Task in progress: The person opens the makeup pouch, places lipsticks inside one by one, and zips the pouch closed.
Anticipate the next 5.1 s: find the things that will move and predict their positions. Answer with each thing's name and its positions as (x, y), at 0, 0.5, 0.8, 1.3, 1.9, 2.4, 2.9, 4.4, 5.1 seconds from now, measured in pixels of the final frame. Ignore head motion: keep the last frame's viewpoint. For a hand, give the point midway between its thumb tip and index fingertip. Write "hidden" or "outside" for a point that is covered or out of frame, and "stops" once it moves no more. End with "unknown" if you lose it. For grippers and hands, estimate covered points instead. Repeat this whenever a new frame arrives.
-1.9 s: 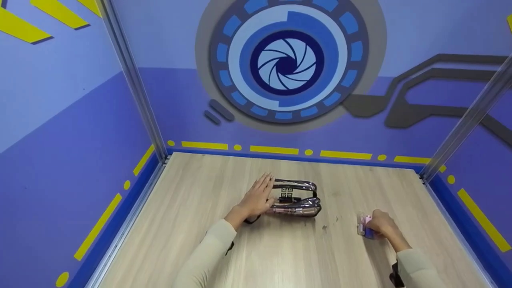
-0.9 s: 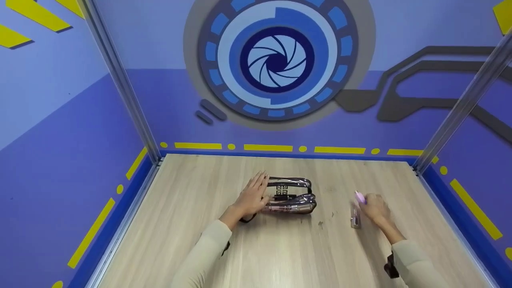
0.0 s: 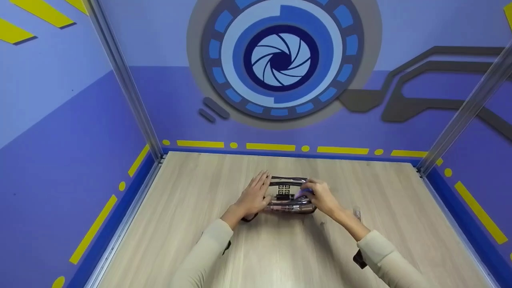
pink and blue lipstick: (303, 193) (293, 200) (293, 200) (293, 200) (293, 200) (293, 200) hidden hidden hidden
clear-cased lipstick: (358, 216) (358, 216) (358, 216) (357, 220) (356, 212) (318, 177) (290, 193) hidden hidden
right hand: (305, 193) (312, 192) (342, 193) (360, 210) (358, 206) (318, 179) (291, 196) (320, 205) (319, 205)

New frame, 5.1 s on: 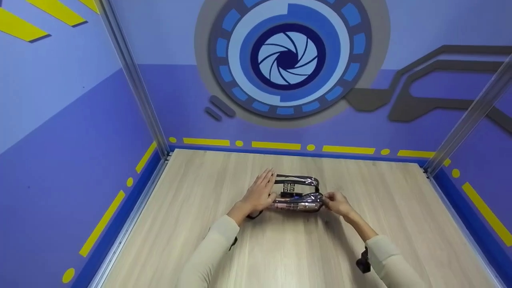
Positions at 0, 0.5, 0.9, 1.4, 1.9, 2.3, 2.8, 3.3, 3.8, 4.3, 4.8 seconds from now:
left hand: (278, 184) (280, 181) (283, 185) (284, 187) (283, 185) (280, 184) (280, 183) (282, 182) (302, 195) (301, 194) (296, 191)
right hand: (324, 204) (326, 205) (326, 201) (326, 194) (315, 191) (305, 191) (307, 179) (318, 192) (320, 193) stops

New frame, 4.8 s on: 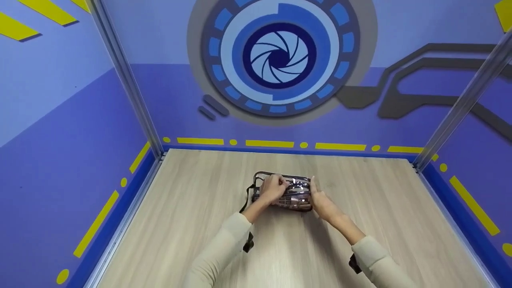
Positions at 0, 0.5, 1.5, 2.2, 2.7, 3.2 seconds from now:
left hand: (289, 187) (268, 185) (251, 192) (253, 191) (260, 180) (261, 181)

